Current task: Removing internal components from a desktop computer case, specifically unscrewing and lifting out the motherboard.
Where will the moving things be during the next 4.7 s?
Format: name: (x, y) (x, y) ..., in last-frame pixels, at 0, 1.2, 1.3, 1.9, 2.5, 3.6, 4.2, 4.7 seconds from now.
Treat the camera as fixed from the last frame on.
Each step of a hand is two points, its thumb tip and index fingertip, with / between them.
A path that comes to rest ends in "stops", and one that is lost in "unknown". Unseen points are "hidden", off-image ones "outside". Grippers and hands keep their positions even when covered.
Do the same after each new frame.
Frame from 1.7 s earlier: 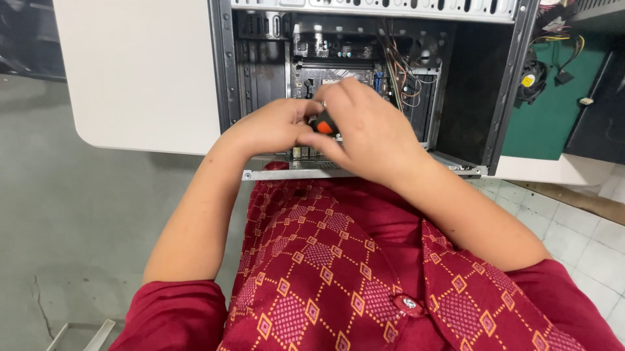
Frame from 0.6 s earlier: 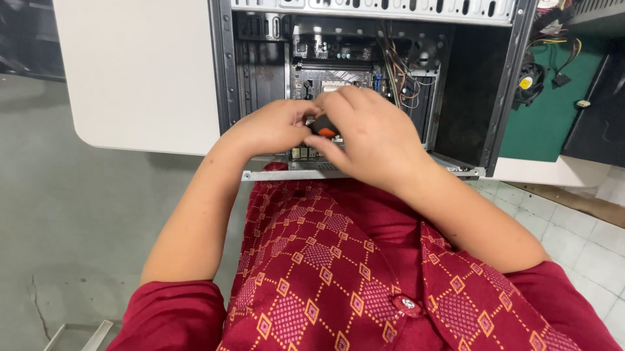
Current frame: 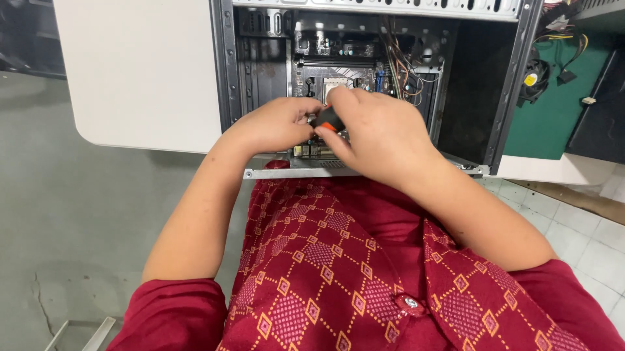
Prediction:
black and orange screwdriver: (325, 120) (323, 122) (328, 118) (327, 125) (330, 124) (480, 101) (399, 100) (399, 100)
left hand: (314, 129)/(324, 126) (306, 131)/(319, 128) (305, 128)/(314, 133) (304, 129)/(312, 133) (307, 122)/(319, 130) (312, 59)/(323, 73) (311, 67)/(301, 72) (310, 79)/(297, 75)
right hand: (326, 134)/(332, 108) (310, 142)/(327, 100) (326, 129)/(345, 110) (339, 137)/(328, 119) (338, 137)/(336, 118) (501, 108)/(532, 95) (410, 100)/(426, 93) (407, 100)/(423, 93)

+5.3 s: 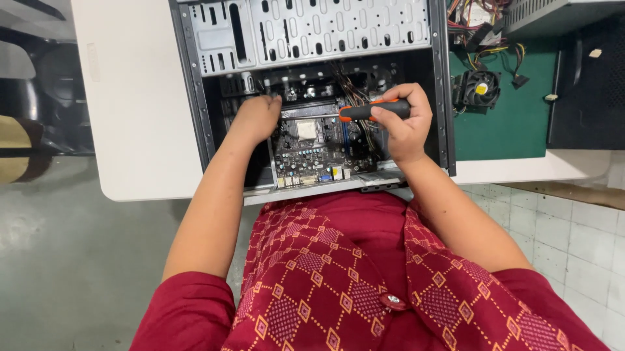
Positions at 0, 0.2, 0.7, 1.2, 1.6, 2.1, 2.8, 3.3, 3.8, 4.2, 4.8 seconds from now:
black and orange screwdriver: (357, 113) (354, 113) (395, 78) (403, 86) (390, 82) (385, 80) (373, 79) (279, 90) (268, 90) (264, 88) (257, 87)
left hand: (279, 99)/(275, 111) (286, 102)/(283, 123) (288, 92)/(289, 110) (303, 116)/(287, 132) (304, 119)/(288, 132) (304, 120)/(288, 133) (266, 78)/(275, 70) (239, 61)/(243, 47) (246, 63)/(254, 51) (244, 62)/(251, 52) (228, 65)/(239, 57)
right hand: (376, 105)/(389, 101) (373, 105)/(388, 101) (413, 65)/(433, 56) (423, 68)/(426, 66) (395, 71)/(403, 67) (383, 69)/(391, 65) (389, 72)/(396, 63) (263, 97)/(269, 80) (252, 98)/(258, 83) (247, 97)/(253, 82) (259, 101)/(252, 85)

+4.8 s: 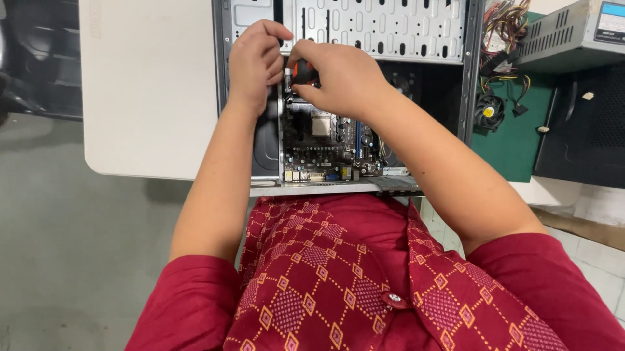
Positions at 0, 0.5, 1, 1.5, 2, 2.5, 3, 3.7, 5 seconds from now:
black and orange screwdriver: (301, 73) (299, 71) (292, 75) (294, 72) (292, 85) (291, 87) (294, 77) (294, 86) (304, 83)
left hand: (273, 44)/(287, 39) (274, 77)/(297, 62) (295, 87)/(296, 79) (287, 97)/(289, 92) (282, 103)/(280, 100) (287, 98)/(288, 93) (287, 96)/(289, 96) (296, 96)/(295, 91) (299, 96)/(296, 88)
right hand: (300, 88)/(296, 70) (279, 87)/(301, 45) (298, 77)/(297, 65) (291, 85)/(301, 61) (292, 97)/(291, 77) (303, 85)/(295, 79) (291, 86)/(295, 67) (309, 86)/(297, 75) (308, 89)/(306, 76)

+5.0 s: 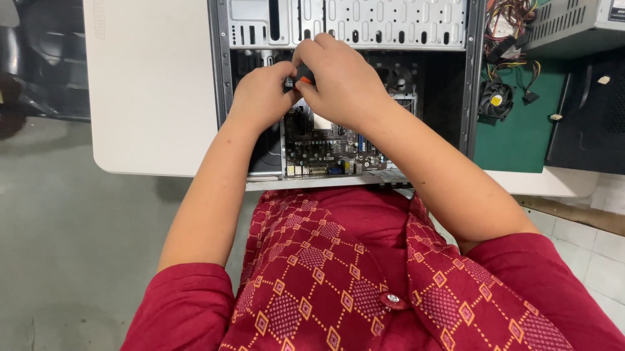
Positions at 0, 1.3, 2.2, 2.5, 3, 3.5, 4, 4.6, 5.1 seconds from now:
black and orange screwdriver: (301, 77) (298, 81) (298, 79) (305, 79) (441, 81) (474, 112) (440, 118) (436, 67) (422, 78)
left hand: (298, 91)/(294, 83) (287, 94)/(297, 82) (288, 93)/(294, 89) (294, 94)/(293, 88) (294, 48)/(312, 75) (368, 67)/(376, 87) (354, 73)/(354, 92) (330, 61)/(340, 73) (330, 60)/(344, 72)
right hand: (304, 82)/(302, 69) (304, 88)/(300, 73) (304, 84)/(300, 68) (308, 83)/(306, 67) (463, 84)/(488, 59) (498, 121)/(515, 104) (419, 109)/(417, 102) (419, 55)/(426, 61) (401, 70)/(411, 72)

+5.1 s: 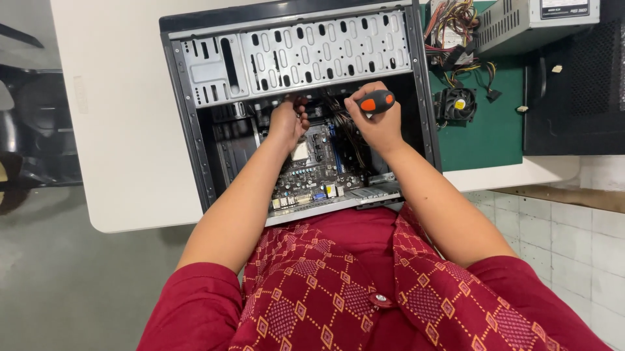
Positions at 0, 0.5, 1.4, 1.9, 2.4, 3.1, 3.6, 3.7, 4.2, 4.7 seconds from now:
black and orange screwdriver: (369, 103) (365, 104) (366, 103) (368, 98) (370, 93) (373, 92) stops
right hand: (348, 99)/(358, 99) (348, 100)/(358, 101) (349, 98)/(358, 100) (351, 95)/(360, 97) (351, 95)/(362, 89) (358, 98)/(375, 78) (365, 99)/(381, 78) (373, 101)/(382, 81) (368, 90)/(391, 75) (363, 90)/(386, 81)

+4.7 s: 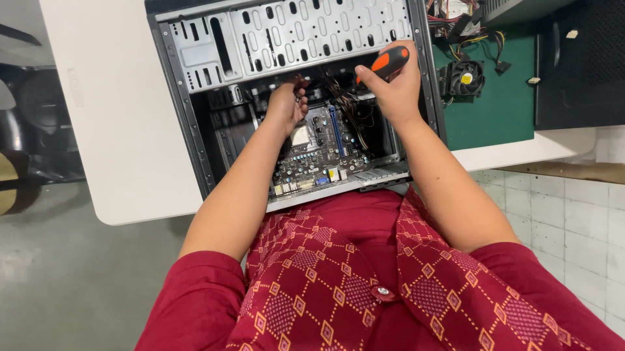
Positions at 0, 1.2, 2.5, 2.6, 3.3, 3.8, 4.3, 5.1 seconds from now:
black and orange screwdriver: (376, 70) (372, 68) (356, 62) (357, 64) (351, 67) (360, 85) (355, 87) (363, 93)
left hand: (294, 81)/(306, 84) (296, 83)/(308, 84) (300, 77)/(314, 86) (301, 78)/(314, 86) (297, 82)/(312, 83) (299, 81)/(311, 86) (305, 83)/(317, 92) (315, 87)/(321, 100)
right hand: (361, 67)/(386, 55) (371, 65)/(393, 46) (341, 71)/(360, 52) (345, 64)/(373, 53) (348, 72)/(360, 52) (352, 87)/(369, 61) (380, 92)/(366, 93) (391, 98)/(378, 99)

